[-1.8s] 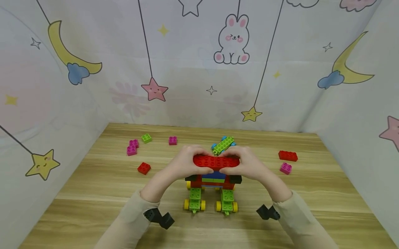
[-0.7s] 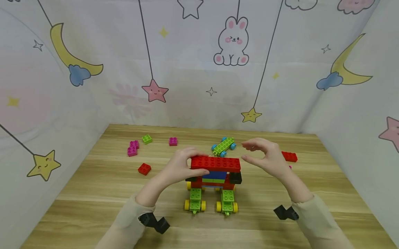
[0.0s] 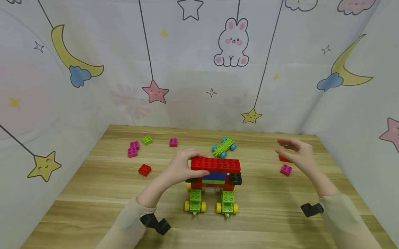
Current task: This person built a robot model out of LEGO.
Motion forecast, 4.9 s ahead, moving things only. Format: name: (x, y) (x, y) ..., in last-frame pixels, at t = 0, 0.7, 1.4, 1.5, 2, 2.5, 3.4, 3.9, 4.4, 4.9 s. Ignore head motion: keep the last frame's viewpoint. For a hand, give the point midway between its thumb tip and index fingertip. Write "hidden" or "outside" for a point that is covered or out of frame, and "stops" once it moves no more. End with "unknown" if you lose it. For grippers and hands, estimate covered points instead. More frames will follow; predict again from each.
red 2x4 brick: (286, 158) (286, 158) (286, 158) (286, 158) (289, 157) (289, 157) (274, 135) (248, 133) (225, 145) (217, 156)
right hand: (272, 145) (287, 147) (284, 153) (284, 154) (283, 156) (283, 156) (268, 135) (244, 133) (222, 145) (213, 156)

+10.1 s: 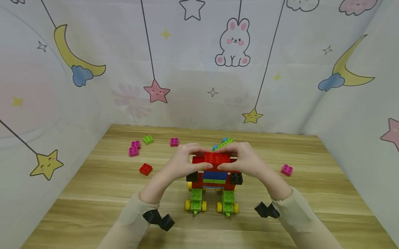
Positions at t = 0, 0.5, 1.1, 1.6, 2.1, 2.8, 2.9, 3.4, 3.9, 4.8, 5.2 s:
left hand: (209, 158) (209, 159) (209, 160) (209, 160) (209, 160) (205, 155) (201, 152) (161, 138) (137, 143) (130, 149) (131, 150)

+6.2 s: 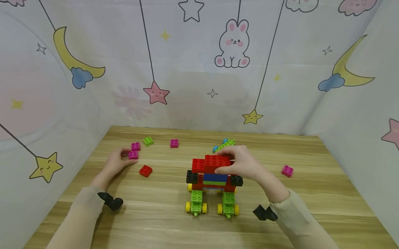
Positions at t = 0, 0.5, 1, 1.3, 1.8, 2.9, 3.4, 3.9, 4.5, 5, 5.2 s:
magenta 2x2 brick: (133, 155) (134, 155) (133, 157) (142, 152) (161, 146) (190, 159) stops
left hand: (132, 154) (133, 155) (134, 155) (142, 151) (162, 145) (192, 158) stops

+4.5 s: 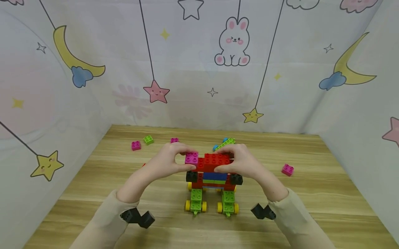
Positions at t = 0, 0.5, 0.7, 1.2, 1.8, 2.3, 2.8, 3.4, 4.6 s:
left hand: (193, 159) (193, 159) (194, 160) (194, 160) (188, 153) (162, 140) (145, 137) (135, 140) (136, 143)
right hand: (210, 162) (210, 161) (210, 161) (211, 162) (210, 161) (200, 155) (191, 158) stops

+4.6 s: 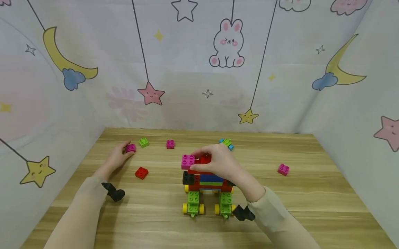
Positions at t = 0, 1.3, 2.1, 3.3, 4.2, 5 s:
magenta 2x2 brick: (130, 148) (130, 145) (163, 147) (179, 157) stops
left hand: (131, 146) (131, 144) (166, 146) (182, 157) stops

